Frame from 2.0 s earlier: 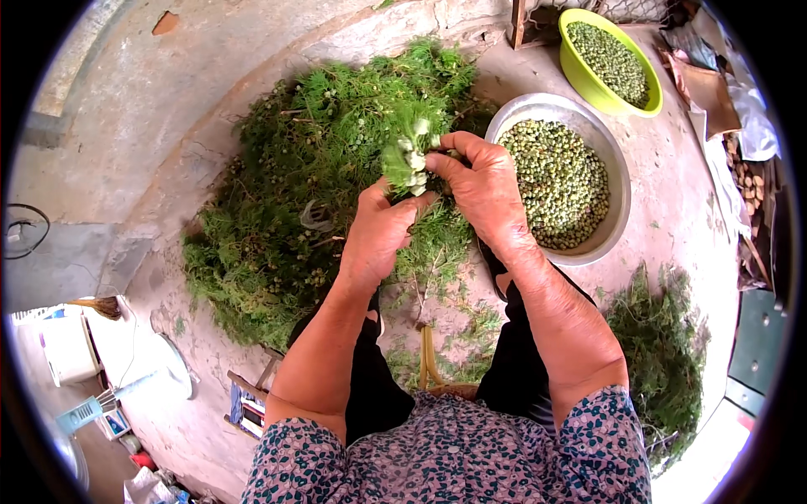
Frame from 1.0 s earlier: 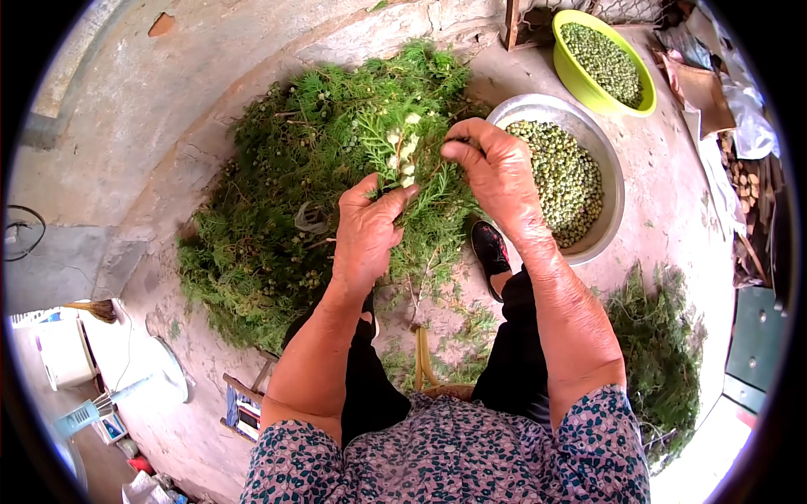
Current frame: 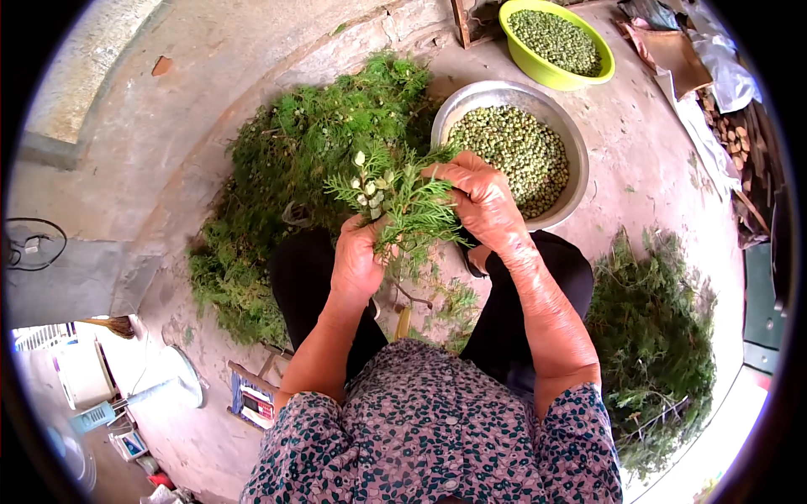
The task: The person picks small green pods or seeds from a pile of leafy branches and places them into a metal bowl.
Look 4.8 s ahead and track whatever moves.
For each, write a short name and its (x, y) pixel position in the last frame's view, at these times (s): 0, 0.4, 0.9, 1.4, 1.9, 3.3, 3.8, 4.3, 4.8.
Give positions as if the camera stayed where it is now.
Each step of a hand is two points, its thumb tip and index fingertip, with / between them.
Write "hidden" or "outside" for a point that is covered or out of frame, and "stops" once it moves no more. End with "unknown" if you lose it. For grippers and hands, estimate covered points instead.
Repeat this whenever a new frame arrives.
leafy cypress sprig with green cones: (397, 202) (395, 250) (392, 276) (408, 285) (414, 295) (417, 297) (421, 287) (406, 299) (417, 295)
left hand: (391, 225)/(394, 220) (386, 287)/(390, 270) (385, 304)/(390, 293) (398, 307)/(402, 300) (404, 315)/(405, 308) (408, 314)/(410, 307) (398, 315)/(402, 288) (405, 300)/(409, 302) (403, 304)/(409, 302)
right hand: (448, 193)/(433, 176) (478, 199)/(474, 197) (449, 229)/(450, 223) (420, 263)/(409, 246) (447, 227)/(442, 214) (432, 257)/(427, 254) (521, 193)/(521, 177) (409, 290)/(400, 270) (455, 235)/(453, 229)

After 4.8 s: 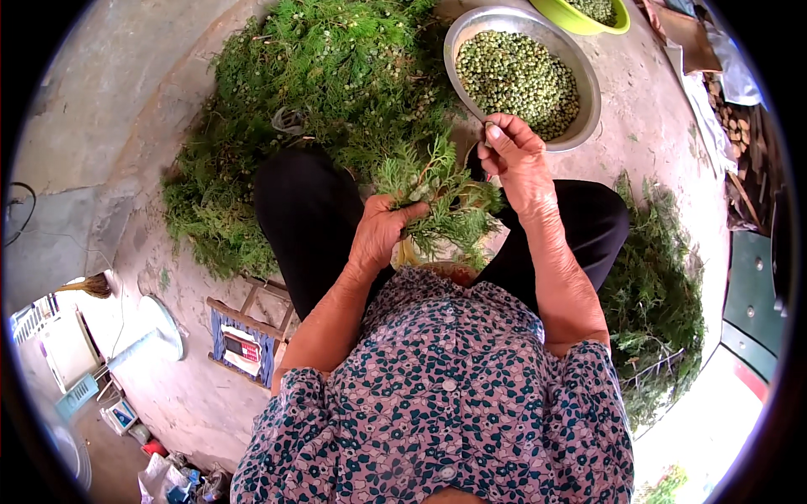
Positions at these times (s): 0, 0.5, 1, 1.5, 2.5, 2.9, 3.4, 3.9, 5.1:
leafy cypress sprig with green cones: (439, 199) (423, 206) (436, 204) (426, 207) (430, 197) (430, 194) (423, 188) (425, 179) (411, 166)
handful of small green cones: hidden hidden (464, 172) hidden hidden (477, 158) hidden hidden hidden
left hand: (423, 209)/(427, 208) (429, 205)/(430, 209) (430, 208)/(431, 211) (426, 208)/(427, 209) (429, 206)/(432, 197) (420, 203)/(424, 198) (426, 205)/(429, 198) (420, 201)/(420, 188) (402, 194)/(404, 179)
right hand: (490, 130)/(486, 125) (426, 206)/(418, 189) (467, 153)/(457, 152) (430, 189)/(424, 176) (442, 183)/(442, 169) (475, 142)/(472, 141) (430, 194)/(429, 183) (561, 86)/(571, 60) (546, 102)/(537, 87)

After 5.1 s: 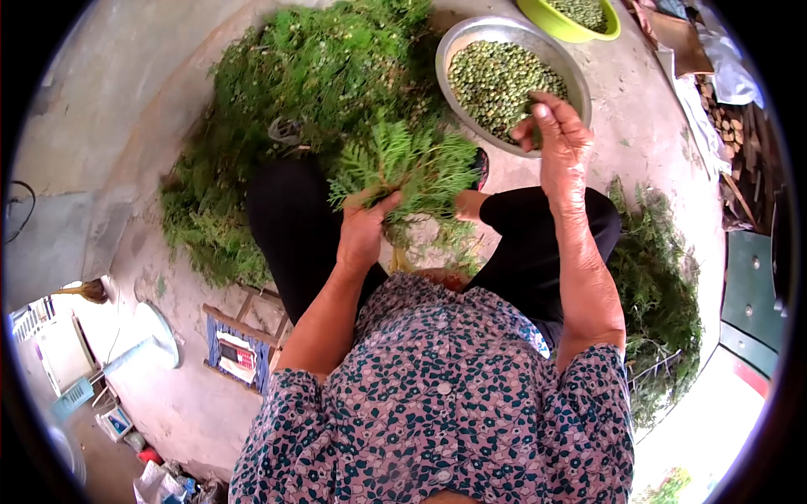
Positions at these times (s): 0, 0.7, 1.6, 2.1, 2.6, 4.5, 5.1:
leafy cypress sprig with green cones: (403, 174) (382, 166) (378, 167) (397, 159) (445, 134) hidden hidden
long forked cypress branch with green cones: hidden hidden hidden hidden hidden (401, 163) (399, 126)
left hand: (395, 202)/(398, 187) (397, 186)/(395, 171) (384, 185)/(389, 174) (412, 198)/(411, 164) (407, 193)/(403, 159) (270, 76)/(276, 68) (295, 99)/(297, 94)
right hand: (534, 108)/(525, 94) (414, 194)/(406, 183) (504, 128)/(498, 115) (419, 196)/(416, 166) (462, 170)/(464, 157) (412, 204)/(413, 205) (431, 178)/(433, 184)

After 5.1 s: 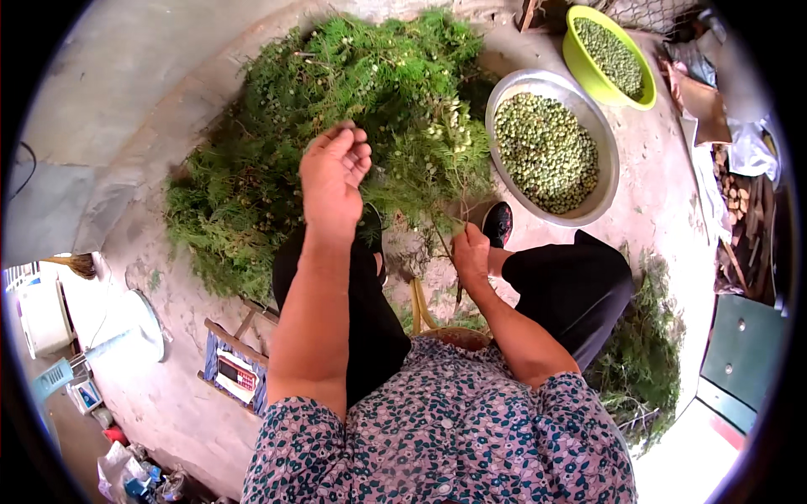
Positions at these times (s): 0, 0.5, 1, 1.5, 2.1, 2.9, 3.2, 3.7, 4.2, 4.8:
long forked cypress branch with green cones: (435, 170) (462, 156) (458, 169) (445, 198) (450, 226) (460, 242) stops
left hand: (347, 131)/(349, 126) (378, 188)/(377, 179) (418, 198)/(417, 187) (423, 200)/(425, 191) (442, 217)/(444, 218) (457, 234)/(451, 240) (456, 235)/(459, 232) (454, 224)/(453, 219) (458, 228)/(455, 223) (458, 232)/(458, 231)
right hand: (458, 229)/(458, 234) (476, 242)/(473, 235) (485, 233)/(477, 247) (454, 241)/(442, 243) (483, 229)/(485, 224) (462, 230)/(458, 215) (468, 221)/(461, 218) (507, 211)/(504, 210) (476, 217)/(470, 214) (488, 215)/(486, 213)

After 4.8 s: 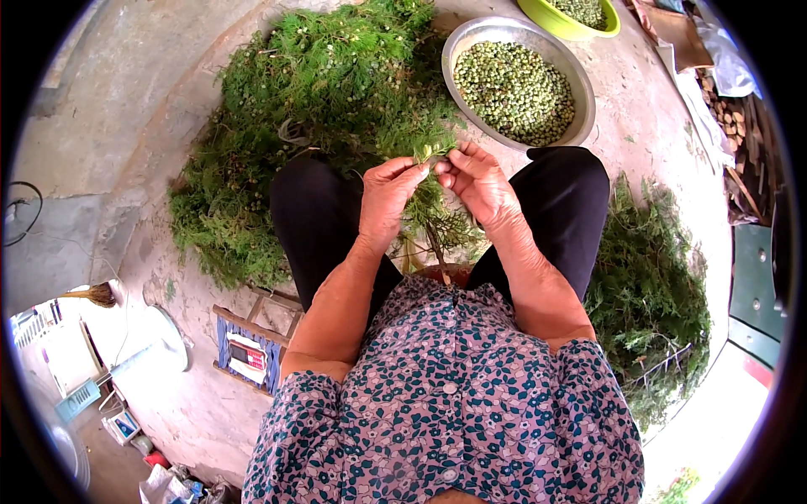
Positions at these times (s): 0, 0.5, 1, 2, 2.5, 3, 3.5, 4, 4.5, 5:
left hand: (426, 168)/(427, 168) (430, 173)/(429, 172) (425, 173)/(423, 175) (405, 161)/(403, 164) (393, 150)/(391, 155) (408, 156)/(410, 156) (438, 185)/(440, 180) (433, 181)/(434, 179) (427, 180)/(426, 180) (433, 183)/(433, 183)
right hand: (455, 148)/(453, 148) (438, 160)/(439, 164) (450, 153)/(447, 155) (528, 111)/(509, 103) (465, 170)/(458, 161) (458, 173)/(453, 163) (452, 170)/(445, 170) (457, 163)/(452, 160) (467, 149)/(463, 145) (445, 163)/(437, 169)

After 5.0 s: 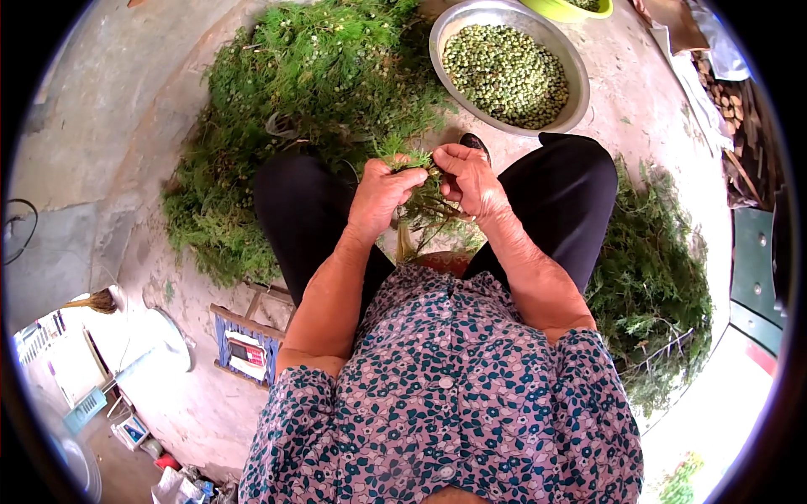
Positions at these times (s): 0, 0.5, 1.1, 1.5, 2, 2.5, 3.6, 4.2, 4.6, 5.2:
long forked cypress branch with green cones: (422, 183) (421, 183) (421, 181) (410, 171) (401, 141) (410, 123) (399, 128) (409, 129) (411, 128) (414, 133)
left hand: (424, 174)/(424, 174) (419, 173)/(416, 174) (409, 164)/(409, 163) (399, 154)/(396, 148) (377, 156)/(373, 129) (389, 154)/(390, 146) (395, 134)/(396, 134) (410, 142)/(411, 143) stops
right hand: (436, 153)/(428, 158) (422, 173)/(423, 155) (466, 130)/(462, 130) (514, 105)/(501, 103) (423, 184)/(420, 178) (420, 184)/(413, 179) (477, 120)/(471, 110) (428, 133)/(426, 135) (441, 133)/(435, 135) (425, 149)/(421, 149)

